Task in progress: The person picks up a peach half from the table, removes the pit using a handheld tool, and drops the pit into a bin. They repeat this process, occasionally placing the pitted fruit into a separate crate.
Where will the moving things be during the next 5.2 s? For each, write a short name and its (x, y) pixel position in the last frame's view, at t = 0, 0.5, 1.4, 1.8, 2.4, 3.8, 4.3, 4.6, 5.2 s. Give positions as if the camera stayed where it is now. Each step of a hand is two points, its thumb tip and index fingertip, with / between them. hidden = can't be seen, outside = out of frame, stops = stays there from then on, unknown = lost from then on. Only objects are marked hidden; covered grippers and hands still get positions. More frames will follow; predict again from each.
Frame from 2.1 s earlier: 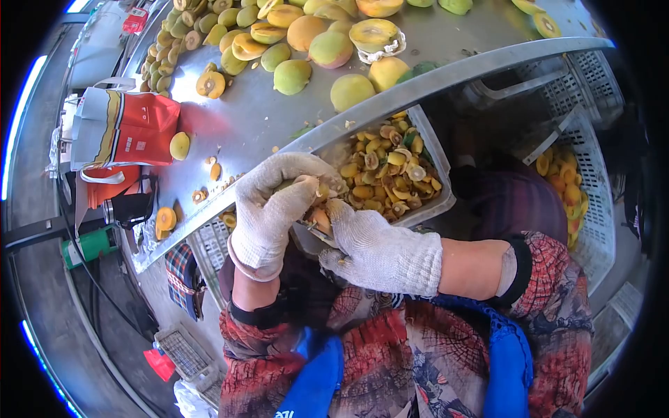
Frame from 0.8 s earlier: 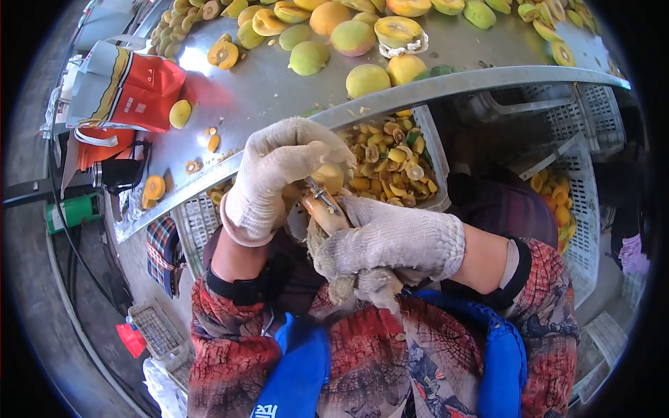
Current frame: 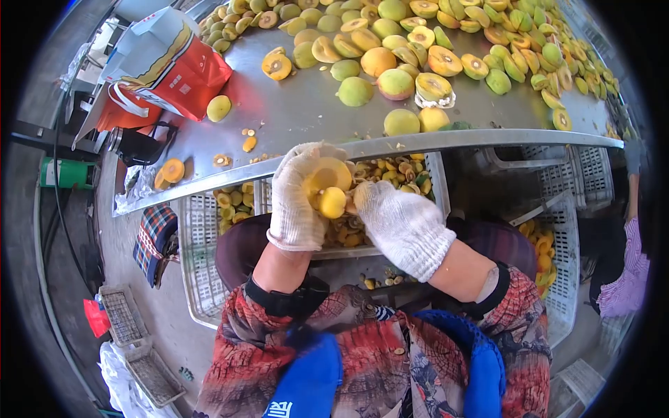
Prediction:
pitting tool with wooden handle: (353, 206) (352, 209) (374, 192) (386, 172) (407, 135) (364, 204) (363, 210) (363, 207) (380, 205)
yellow peach half: (327, 180) (332, 184) (275, 182) hidden hidden hidden hidden hidden hidden
green-skinned peach half: (354, 92) (354, 92) (354, 92) (354, 92) (349, 88) (359, 179) (363, 171) (365, 166) (374, 173)
peach pit with yellow flesh: (332, 202) (330, 206) (358, 193) hidden hidden hidden hidden hidden hidden
left hand: (307, 152)/(321, 148) (318, 164)/(337, 165) (257, 153)/(274, 150) (298, 113)/(288, 87) (350, 69)/(355, 66) (357, 151)/(373, 149) (383, 168)/(390, 160) (393, 164)/(388, 165) (371, 154)/(394, 150)
right hand: (365, 214)/(370, 201) (361, 215)/(359, 202) (393, 192)/(395, 184) (398, 195)/(398, 190) (396, 165)/(407, 138) (359, 231)/(361, 198) (355, 238)/(359, 203) (355, 235)/(361, 208) (374, 249)/(365, 243)

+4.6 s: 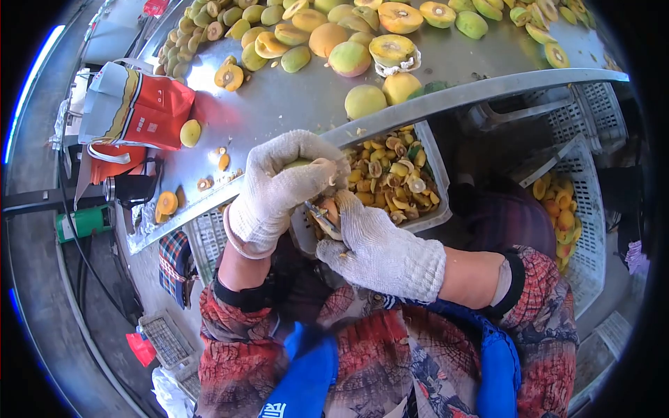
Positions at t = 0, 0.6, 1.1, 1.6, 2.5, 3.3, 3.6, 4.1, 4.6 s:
pitting tool with wooden handle: (325, 213) (326, 219) (324, 192) (329, 185) (332, 214) (334, 192) (341, 188) hidden hidden
green-skinned peach half: (308, 173) (310, 184) (308, 170) (281, 168) (311, 181) (268, 182) hidden hidden hidden
orange-fleshed peach half: (229, 76) (229, 76) (229, 76) (229, 76) (229, 76) (229, 76) (229, 76) (230, 76) (212, 69)
left hand: (325, 170)/(334, 166) (283, 174)/(321, 154) (285, 141)/(309, 137) (247, 145)/(268, 130) (268, 165)/(307, 143) (247, 163)/(263, 149) (197, 216)/(179, 205) (236, 81)/(218, 77) (213, 68)/(227, 54)
right hand: (320, 247)/(326, 214) (321, 274)/(320, 263) (337, 216)/(326, 188) (336, 208)/(342, 183) (327, 255)/(319, 257) (360, 201)/(358, 187) (363, 193)/(368, 176) (339, 195)/(353, 186) (355, 196)/(363, 189)

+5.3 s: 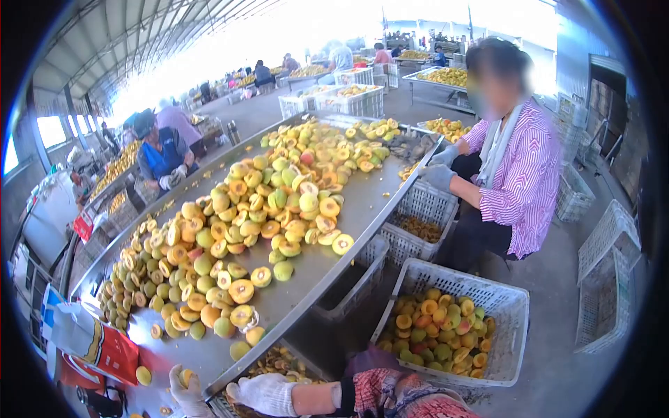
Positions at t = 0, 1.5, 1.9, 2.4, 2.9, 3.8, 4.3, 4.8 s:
pitting tool with wooden handle: hidden (229, 366) (231, 387) (235, 393) (235, 404) stops
orange-fleshed peach half: (188, 378) (191, 372) (210, 384) (217, 389) (220, 395) stops
left hand: (193, 376)/(181, 366) (164, 364)/(183, 358) (183, 377)/(204, 370) (193, 383)/(210, 376) (204, 389)/(212, 384) (210, 384)/(219, 385) (213, 387)/(216, 385) (209, 384)/(214, 382)
right hand: (240, 399)/(244, 394) (228, 386)/(235, 377) (239, 398)/(234, 386) (246, 407)/(234, 389) (240, 413)/(237, 404) (242, 416)/(238, 405) outside/(235, 410) (241, 414)/(234, 400)

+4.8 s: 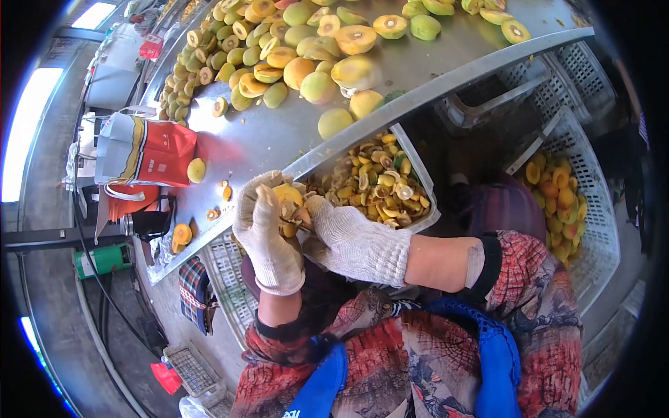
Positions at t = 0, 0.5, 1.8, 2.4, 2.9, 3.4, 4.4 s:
pitting tool with wooden handle: (302, 219) (308, 234) (311, 261) (311, 267) (306, 245) (308, 222) (296, 221)
orange-fleshed peach half: (287, 206) (286, 214) (284, 241) (291, 238) (280, 228) (284, 217) (245, 234)
left hand: (263, 185)/(276, 180) (283, 195)/(283, 188) (308, 229)/(294, 216) (318, 240)/(312, 226) (266, 224)/(294, 210) (249, 198)/(273, 193) (198, 221)/(236, 205)
right hand: (307, 241)/(304, 213) (309, 261)/(306, 243) (295, 288)/(304, 278) (303, 301)/(310, 297) (303, 265)/(305, 239) (319, 232)/(321, 220) (315, 208)/(311, 198)

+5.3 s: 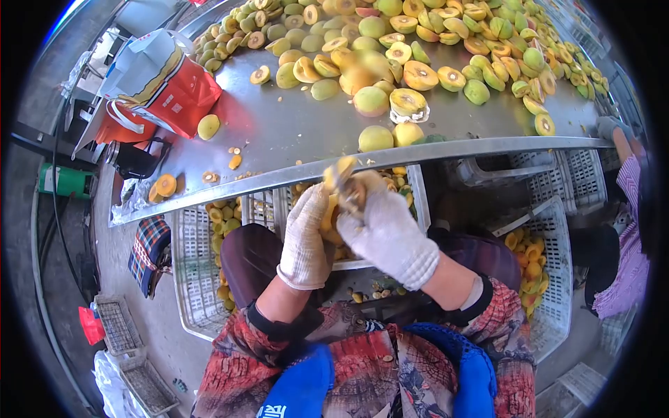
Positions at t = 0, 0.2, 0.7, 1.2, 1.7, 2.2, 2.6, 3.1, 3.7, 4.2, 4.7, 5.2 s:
pitting tool with wooden handle: (352, 195) (360, 193) (348, 204) (354, 198) (361, 191) (353, 198) (351, 200) (338, 221) (343, 219) (335, 230) (335, 237) (333, 237)
orange-fleshed peach half: (330, 217) (254, 224) hidden hidden hidden hidden hidden hidden hidden hidden hidden hidden
yellow-green peach half: (375, 139) (375, 139) (375, 139) (387, 133) (326, 133) (334, 183) (335, 191) (331, 206) (336, 202) (332, 205) (327, 207) (333, 211)
left hand: (318, 193)/(338, 185) (234, 201)/(253, 195) (327, 212)/(338, 199) (397, 145)/(383, 131) (298, 93)/(341, 106) (298, 143)/(342, 153) (303, 153)/(343, 161) (316, 168)/(342, 182) (333, 171)/(345, 176) (331, 191)/(336, 189) (336, 196)/(340, 191) (331, 191)/(337, 197)
right hand: (345, 215)/(348, 189) (356, 211)/(362, 190) (371, 212)/(373, 206) (372, 222)/(373, 221) (360, 216)/(369, 194) (361, 223)/(364, 194) (361, 221)/(365, 201) (340, 239)/(347, 223) (334, 247)/(340, 211) (329, 255)/(333, 227) (328, 261)/(338, 236) (325, 260)/(330, 237)

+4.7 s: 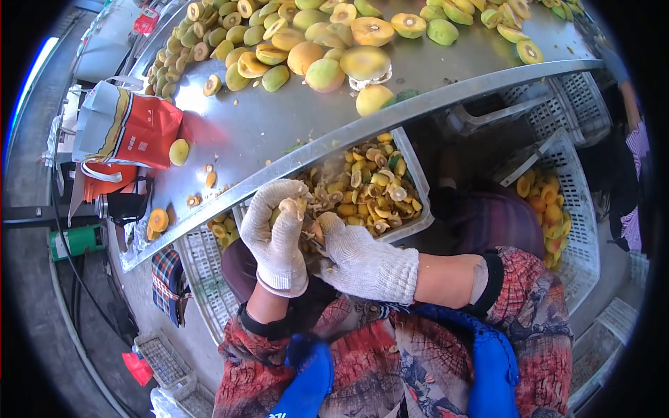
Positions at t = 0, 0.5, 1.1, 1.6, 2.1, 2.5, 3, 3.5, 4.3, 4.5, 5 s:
pitting tool with wooden handle: (316, 236) (314, 237) (308, 208) (331, 167) (316, 204) (315, 213) (309, 236) (312, 249) (311, 251) (311, 241) (308, 212)
yellow-green peach half: (291, 212) (300, 214) (282, 210) (304, 185) (287, 199) (292, 210) (292, 226) (299, 227) (291, 223) (288, 217) (292, 202)
left hand: (291, 201)/(299, 191) (283, 197)/(301, 196) (253, 183)/(281, 177) (267, 174)/(289, 150) (250, 181)/(277, 171) (264, 196)/(287, 179) (271, 216)/(288, 198) (300, 222)/(308, 210) (296, 216)/(306, 209) (303, 211)/(310, 206) (273, 177)/(283, 173)
right hand: (314, 264)/(320, 234) (311, 265)/(311, 237) (326, 225)/(323, 202) (325, 199)/(330, 165) (325, 232)/(317, 197) (325, 244)/(304, 209) (310, 261)/(315, 232) (313, 279)/(315, 244) (308, 279)/(311, 248) (312, 260)/(315, 236) (322, 218)/(324, 209)

